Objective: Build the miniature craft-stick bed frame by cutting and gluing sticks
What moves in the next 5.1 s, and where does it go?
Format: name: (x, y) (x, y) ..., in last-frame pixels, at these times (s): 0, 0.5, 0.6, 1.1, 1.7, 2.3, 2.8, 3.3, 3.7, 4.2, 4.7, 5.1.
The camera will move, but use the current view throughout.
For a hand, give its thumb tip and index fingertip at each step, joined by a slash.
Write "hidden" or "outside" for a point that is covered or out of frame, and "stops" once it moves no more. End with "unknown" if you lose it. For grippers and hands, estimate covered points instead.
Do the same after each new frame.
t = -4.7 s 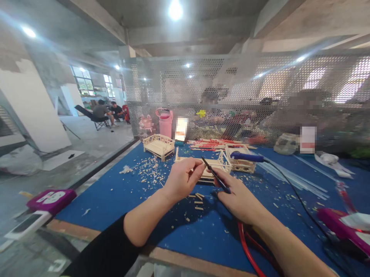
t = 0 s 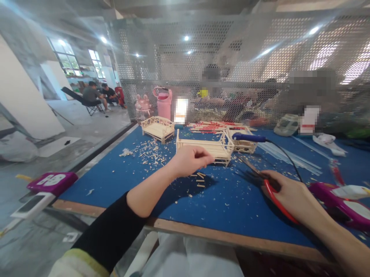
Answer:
scissors with red and yellow handles: (268, 189) (270, 188) (277, 201) (248, 182) (244, 177) stops
long craft-stick bed frame: (205, 150) (205, 150) (205, 150) (204, 148) (203, 144) (202, 139) (204, 138) (205, 139) (203, 136) (200, 138) stops
left hand: (213, 159)/(210, 164) (194, 136)/(196, 141) (175, 121)/(178, 123) (183, 155)/(176, 147) (180, 140)/(174, 142) (176, 138)/(171, 135) (177, 144)/(172, 134) (175, 141)/(166, 131) (168, 138)/(161, 127) (211, 153)/(219, 147) (205, 151)/(210, 149) (214, 158)/(218, 155)
right hand: (264, 182)/(258, 175) (261, 187)/(259, 178) (266, 197)/(264, 187) (242, 171)/(240, 171) (225, 149)/(226, 144) (226, 145)/(229, 144) (229, 146)/(232, 145) (226, 145)/(230, 144) (226, 143)/(230, 143) (224, 143)/(227, 144) (226, 142)/(227, 143) (230, 143)/(228, 141)

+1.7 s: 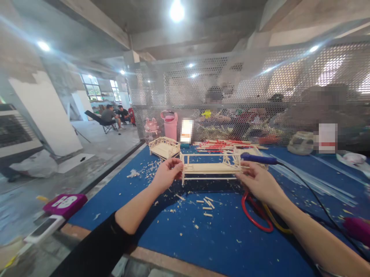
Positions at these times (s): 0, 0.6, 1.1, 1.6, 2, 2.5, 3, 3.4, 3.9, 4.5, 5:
long craft-stick bed frame: (210, 167) (208, 163) (211, 160) (211, 163) (209, 161) (206, 161) (206, 162) (208, 161) stops
left hand: (187, 163)/(181, 164) (183, 161)/(178, 157) (184, 167)/(179, 156) (182, 164)/(173, 154) (175, 161)/(169, 150) (219, 178)/(227, 171) (212, 176)/(218, 173) (222, 184)/(227, 181) (207, 172)/(217, 170) (207, 174)/(217, 169) (210, 174)/(217, 169)
right hand: (235, 172)/(236, 166) (234, 169)/(239, 166) (238, 169)/(241, 168) (235, 169)/(239, 167) (234, 167)/(239, 166) (232, 166)/(236, 166) (234, 165)/(236, 166) (239, 166)/(237, 164) (236, 170)/(236, 162) (239, 159)/(239, 172) (219, 168)/(213, 171)

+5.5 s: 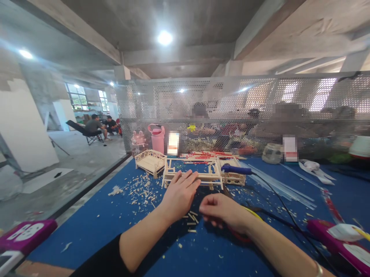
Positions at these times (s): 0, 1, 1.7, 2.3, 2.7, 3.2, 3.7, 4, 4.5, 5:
scissors with red and yellow handles: (243, 221) (243, 221) (243, 221) (243, 221) (243, 221) (244, 218) (251, 218) stops
long craft-stick bed frame: (193, 174) (193, 174) (190, 174) (190, 181) (190, 182) (192, 184) stops
left hand: (193, 189)/(201, 182) (161, 163)/(162, 156) (169, 170)/(167, 167) (166, 170)/(163, 175) (162, 166)/(161, 175) (171, 173)/(166, 166) (128, 146)/(138, 146) (156, 121)/(171, 111) (209, 162)/(210, 148) (172, 263)/(168, 225)
right hand: (197, 209)/(204, 211) (217, 176)/(215, 173) (212, 181)/(215, 186) (216, 192)/(212, 190) (217, 193)/(220, 200) (237, 214)/(245, 209) (230, 203)/(240, 203) (185, 187)/(162, 181) (182, 248)/(178, 211) (238, 213)/(244, 209)

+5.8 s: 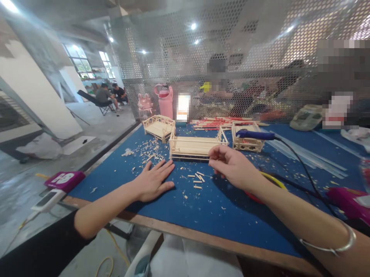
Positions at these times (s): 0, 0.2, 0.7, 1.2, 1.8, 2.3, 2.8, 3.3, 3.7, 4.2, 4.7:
short wooden stick piece: hidden hidden (198, 174) (201, 173) (192, 150) (188, 148) (191, 149) stops
left hand: (175, 184)/(176, 168) (178, 178)/(172, 161) (166, 150)/(167, 142) (177, 158)/(178, 144) (178, 137)/(186, 133) (180, 152)/(188, 132) (181, 150)/(189, 133) (189, 137)/(196, 128) (187, 147)/(195, 128) (186, 144)/(194, 128) (191, 145)/(194, 127)
right hand: (210, 162)/(210, 160) (211, 165)/(210, 166) (201, 173)/(198, 175) (203, 170)/(203, 177) (195, 155)/(191, 154) (192, 150)/(189, 153) (192, 150)/(192, 150) (194, 148)/(200, 154) stops

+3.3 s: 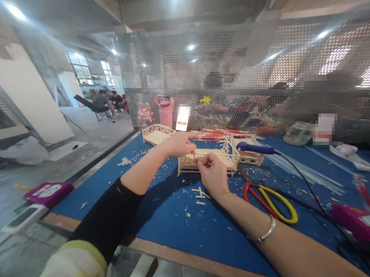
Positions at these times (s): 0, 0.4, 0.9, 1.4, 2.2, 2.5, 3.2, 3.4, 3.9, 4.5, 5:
short wooden stick piece: (195, 158) (193, 158) (194, 158) (195, 158) (207, 203) (200, 203) stops
short wooden stick piece: hidden hidden hidden (206, 195) (206, 195) (208, 197) (198, 161) (199, 161) (210, 186) hidden hidden
left hand: (193, 148)/(198, 138) (190, 157)/(197, 138) (189, 154)/(196, 138) (194, 155)/(197, 137) (195, 156)/(199, 138) (195, 156)/(199, 137) (194, 156)/(199, 138) (195, 155)/(200, 138) (194, 156)/(199, 138) (196, 154)/(200, 140) (187, 159)/(185, 157)
right hand: (197, 159)/(203, 166) (194, 160)/(199, 164) (195, 160)/(199, 164) (196, 160)/(201, 164) (211, 203)/(217, 202) (213, 196)/(212, 201) (201, 164)/(200, 166) (201, 164)/(200, 166) (214, 181)/(212, 186) (197, 161)/(194, 165) (203, 166)/(203, 173)

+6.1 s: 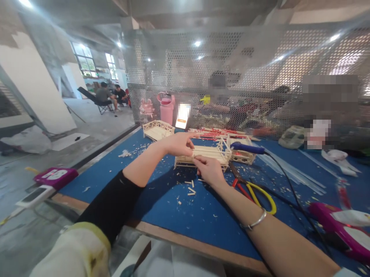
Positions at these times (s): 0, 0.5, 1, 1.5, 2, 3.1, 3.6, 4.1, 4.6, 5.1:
left hand: (190, 154)/(202, 138) (190, 155)/(200, 145) (190, 154)/(200, 138) (183, 134)/(184, 128) (181, 154)/(175, 137) (177, 154)/(180, 152) (177, 160)/(181, 154) (181, 157)/(182, 155) (182, 155)/(182, 154) (182, 154)/(181, 154)
right hand: (194, 159)/(190, 162) (193, 165)/(189, 160) (193, 160)/(188, 161) (196, 162)/(194, 164) (200, 166)/(202, 169) (191, 161)/(192, 162) (186, 156)/(188, 158) (184, 152)/(183, 155) (193, 158)/(192, 156) (187, 158)/(188, 158)

